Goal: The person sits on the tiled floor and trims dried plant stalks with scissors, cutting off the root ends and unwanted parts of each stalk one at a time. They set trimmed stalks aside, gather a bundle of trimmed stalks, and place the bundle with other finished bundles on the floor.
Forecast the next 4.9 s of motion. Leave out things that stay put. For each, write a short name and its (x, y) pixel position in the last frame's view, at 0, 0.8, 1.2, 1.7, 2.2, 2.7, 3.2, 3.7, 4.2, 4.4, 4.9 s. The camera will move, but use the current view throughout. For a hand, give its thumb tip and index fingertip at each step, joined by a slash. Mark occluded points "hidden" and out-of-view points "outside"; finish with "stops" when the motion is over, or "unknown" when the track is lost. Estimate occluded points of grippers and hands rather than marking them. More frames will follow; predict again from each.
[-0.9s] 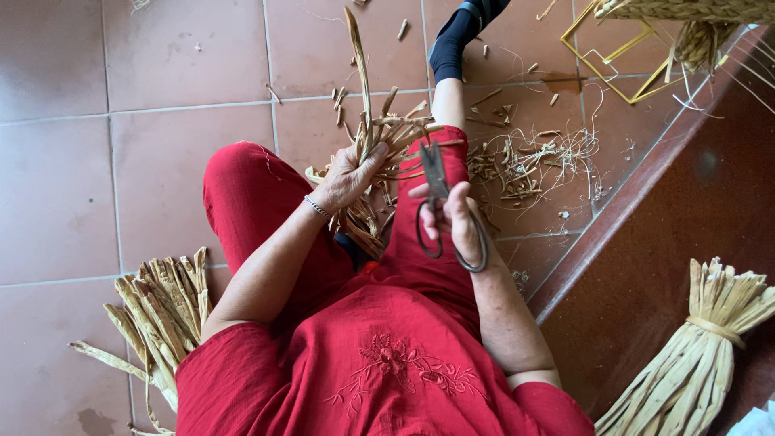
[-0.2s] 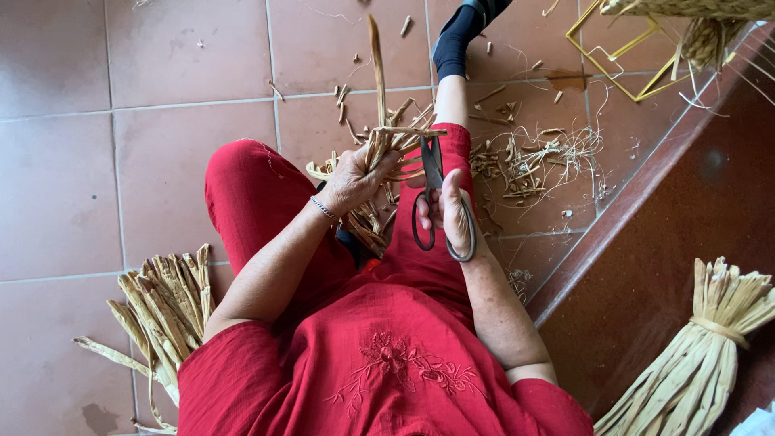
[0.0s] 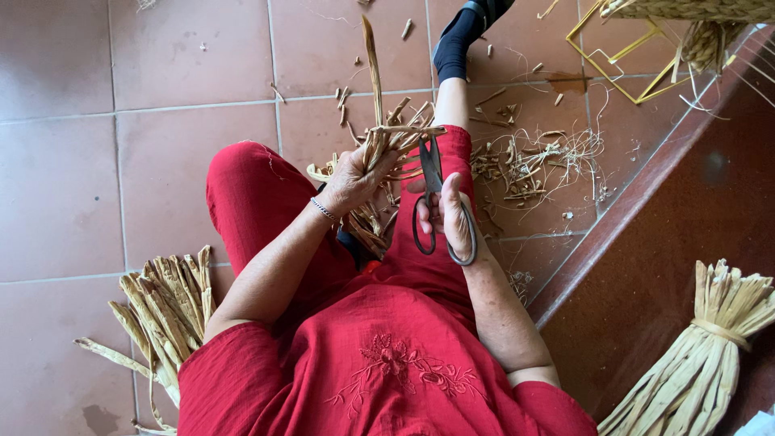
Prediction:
large metal scissors: (437, 196) (477, 177) (478, 176) (476, 178) (474, 182) (471, 188) (519, 174) (441, 202) (437, 206) (432, 209) (479, 199)
handful of dried plant stalks: (369, 176) (372, 186) (371, 201) (371, 203) (369, 200) (369, 201) (374, 202) (372, 198) (371, 200) (370, 201) (366, 183)
left hand: (392, 159)/(399, 147) (395, 175)/(403, 175) (397, 207)/(403, 194) (397, 211)/(395, 211) (396, 203)/(400, 197) (401, 204)/(411, 194) (404, 199)/(401, 199) (408, 200)/(397, 179) (398, 189)/(397, 194) (397, 187)/(396, 198) (379, 186)/(387, 167)
right hand: (460, 179)/(419, 199) (483, 164)/(454, 164) (467, 172)/(458, 145) (471, 169)/(461, 166) (477, 175)/(449, 159) (474, 179)/(449, 190) (543, 162)/(500, 153) (415, 215)/(442, 172) (420, 206)/(429, 184) (419, 209)/(428, 190) (506, 183)/(457, 183)

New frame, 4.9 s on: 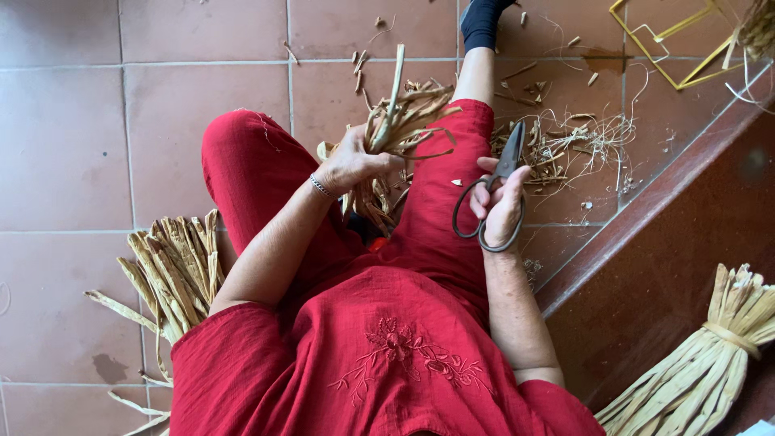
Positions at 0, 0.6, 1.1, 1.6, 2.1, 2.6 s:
large metal scissors: (499, 184) (453, 187) (462, 193) (461, 184) (462, 137) (471, 138)
handful of dried plant stalks: (381, 157) (370, 131) (332, 103) (261, 248) (212, 347) (235, 336)
left hand: (395, 162)/(405, 143) (390, 132)/(392, 120) (249, 80)/(242, 82) outside outside/(183, 418) (240, 381)/(276, 384)
right hand: (530, 170)/(477, 165) (468, 165)/(437, 171) (465, 172)/(443, 176) (455, 159)/(437, 166) (450, 113)/(441, 123) (452, 116)/(447, 127)

